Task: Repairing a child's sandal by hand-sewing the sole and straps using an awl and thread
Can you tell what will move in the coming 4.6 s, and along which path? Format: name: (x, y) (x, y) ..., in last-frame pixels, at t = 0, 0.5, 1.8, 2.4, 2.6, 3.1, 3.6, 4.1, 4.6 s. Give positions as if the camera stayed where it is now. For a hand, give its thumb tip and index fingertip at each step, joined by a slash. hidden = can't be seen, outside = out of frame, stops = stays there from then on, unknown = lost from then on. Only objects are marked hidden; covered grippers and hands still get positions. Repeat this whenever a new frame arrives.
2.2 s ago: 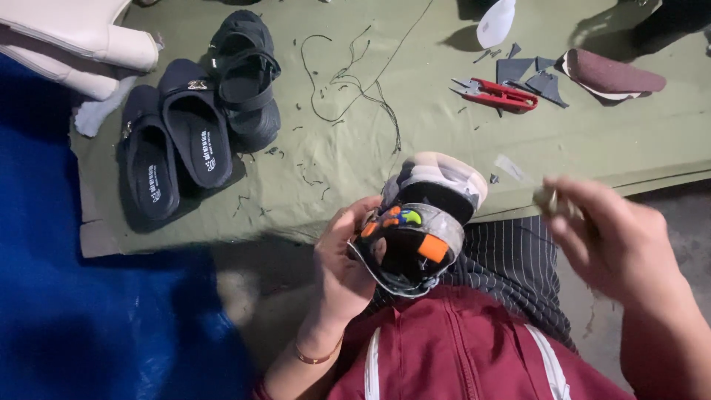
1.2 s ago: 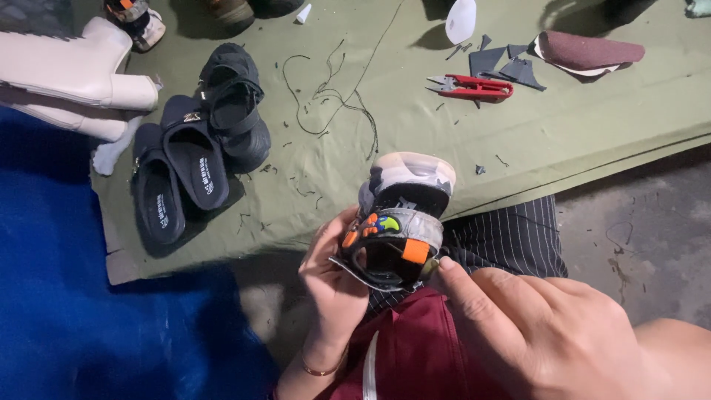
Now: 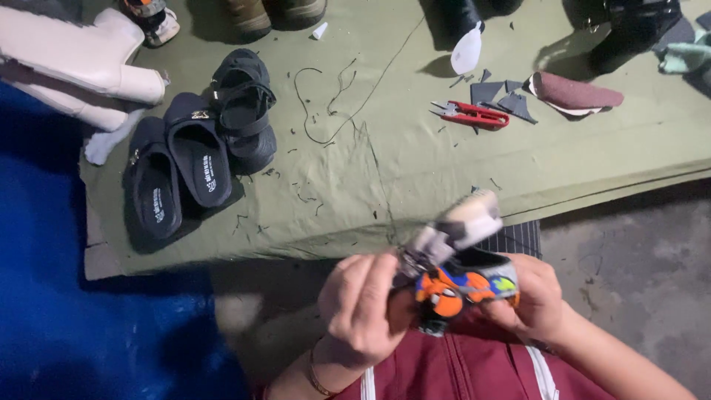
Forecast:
child's sandal with orange Spider-Man strap: (458, 264) (485, 269) (476, 260) (473, 255) (472, 255) (475, 254) (471, 250) (468, 246) (465, 244)
wooden-handled awl: hidden hidden hidden (502, 294) (502, 293) (499, 289) (496, 285) stops
left hand: (411, 302)/(386, 256) (420, 292)/(426, 263) (430, 277)/(422, 250) (419, 276)/(420, 251) (420, 276)/(418, 250) (420, 270)/(418, 249) (418, 266)/(418, 244) (418, 261)/(417, 241) (421, 260)/(421, 239)
right hand: (484, 300)/(487, 284) (497, 302)/(499, 253) (482, 289)/(481, 282) (483, 290)/(480, 279) (488, 294)/(489, 278) (493, 297)/(500, 278) (492, 292)/(500, 301) (496, 284)/(495, 299) (485, 285)/(496, 273)

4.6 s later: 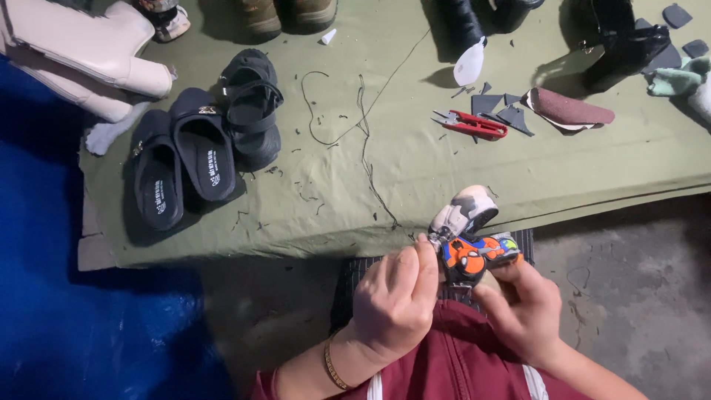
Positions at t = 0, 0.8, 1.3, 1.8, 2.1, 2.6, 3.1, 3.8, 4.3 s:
child's sandal with orange Spider-Man strap: (463, 244) (452, 260) (451, 259) (452, 253) (462, 231) (463, 237) (471, 250) (475, 248) (470, 243)
left hand: (423, 255)/(423, 237) (402, 240)/(416, 219) (420, 245)/(412, 259) (431, 244)/(421, 253) (429, 258)/(418, 247) (404, 236)/(407, 261) (413, 244)/(403, 267) (420, 248)/(414, 260) (413, 247)/(416, 265)
right hand: (480, 287)/(490, 276) (491, 286)/(479, 278) (490, 282)/(477, 279) (487, 269)/(477, 280) (480, 267)/(470, 263) (473, 276)/(464, 281) (469, 279)/(452, 288) (476, 283)/(464, 293) (473, 278)/(479, 296)

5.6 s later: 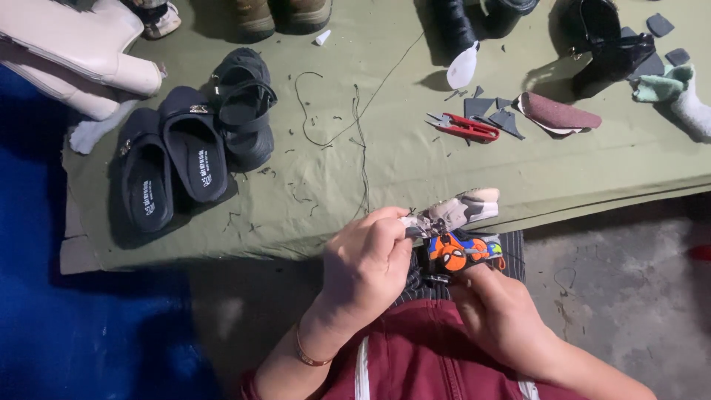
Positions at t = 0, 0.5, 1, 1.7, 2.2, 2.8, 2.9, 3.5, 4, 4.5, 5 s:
child's sandal with orange Spider-Man strap: (447, 233) (445, 234) (446, 233) (441, 232) (439, 230) (428, 218) (366, 179) (392, 209) (404, 208) (416, 220) (421, 222)
wooden-handled awl: hidden hidden (469, 278) (466, 275) (466, 268) (459, 266) (458, 266) (522, 188) (455, 142) stops
left hand: (396, 228)/(398, 231) (399, 230)/(396, 211) (401, 231)/(395, 212) (401, 230)/(393, 211) (399, 227)/(391, 211) (376, 215)/(364, 202) (346, 200)/(335, 193) (366, 213)/(353, 196) (378, 227)/(355, 207) (386, 241)/(366, 224) (385, 234)/(361, 219)
right hand: (460, 290)/(455, 274) (465, 291)/(463, 282) (472, 284)/(458, 286) (471, 279)/(456, 284) (466, 283)/(460, 268) (457, 271)/(450, 252) (462, 282)/(452, 257) (515, 195)/(515, 177) (472, 250)/(460, 239) (442, 251)/(434, 248) (450, 266)/(439, 262)

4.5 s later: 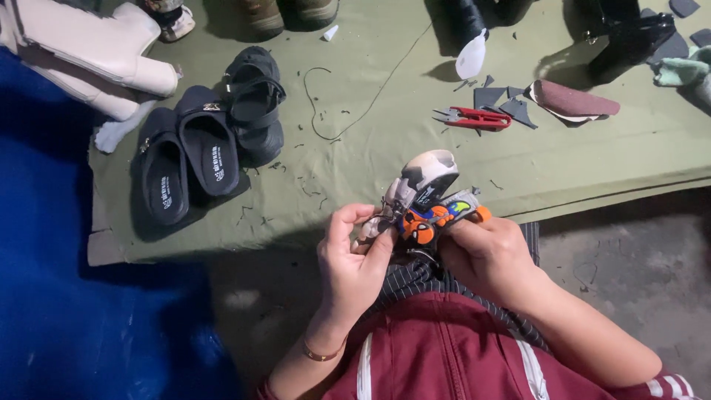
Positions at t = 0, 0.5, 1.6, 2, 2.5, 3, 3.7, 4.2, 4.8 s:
child's sandal with orange Spider-Man strap: (420, 208) (428, 210) (393, 204) (465, 227) (475, 241) (483, 240) (447, 209) (419, 165) (419, 165)
length of black sewing thread: hidden hidden hidden hidden (396, 252) (379, 245) (353, 135) (344, 138) (347, 138)
left hand: (391, 230)/(371, 213) (390, 223)/(367, 209) (370, 210)/(357, 199) (415, 239)/(405, 229) (382, 253)/(383, 260) (368, 247)/(360, 246) (413, 188)/(409, 164) (376, 170)/(378, 168) (367, 164)/(367, 163)
right hand: (449, 240)/(440, 237) (457, 255)/(446, 252) (448, 214)/(458, 157) (428, 261)/(426, 222) (435, 225)/(434, 206) (449, 231)/(445, 221) (441, 204)/(440, 195) (449, 167)/(453, 143) (382, 176)/(375, 169)

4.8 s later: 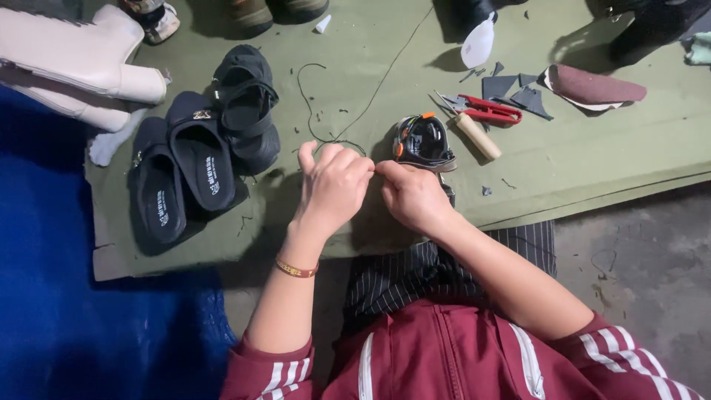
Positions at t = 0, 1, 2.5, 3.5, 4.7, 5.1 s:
length of black sewing thread: (347, 144) (367, 169) (365, 165) (366, 162) (315, 164) (330, 159)
left hand: (370, 172)/(370, 171) (371, 178)/(371, 173) (380, 165)/(378, 171) (377, 169)/(377, 170) (379, 163)/(380, 152) (390, 163)/(393, 162)
right hand: (386, 183)/(379, 175) (396, 169)/(389, 172) (394, 170)/(392, 175) (394, 171)/(389, 173) (404, 167)/(395, 167) (403, 167)/(397, 167)

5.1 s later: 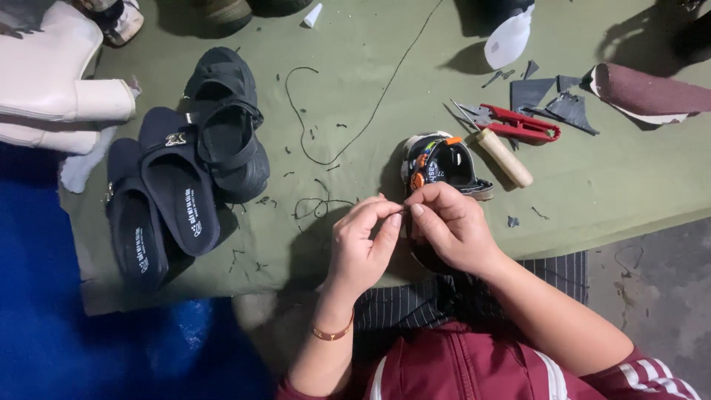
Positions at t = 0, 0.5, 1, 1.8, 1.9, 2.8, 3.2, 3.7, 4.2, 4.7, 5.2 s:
length of black sewing thread: (324, 206) (325, 198) (303, 177) (352, 263) (368, 287) (393, 298) (377, 289) (494, 340) (502, 315) (528, 286) (548, 253)
left hand: (398, 213)/(401, 210) (376, 195)/(382, 194) (148, 149)/(150, 145) (334, 250)/(339, 246) (350, 257)/(356, 256) (259, 268)/(268, 263) (263, 266)/(265, 255) (496, 350)/(497, 332) (450, 326)/(455, 323) (375, 289)/(379, 290) (327, 265)/(332, 264)
right hand: (413, 209)/(406, 208) (415, 210)/(401, 210) (442, 208)/(429, 212) (400, 280)/(387, 264) (395, 298)/(381, 275) (538, 319)/(528, 310) (543, 303)/(538, 297) (512, 342)/(503, 336) (560, 337)/(553, 332) (678, 290)/(666, 282) outside

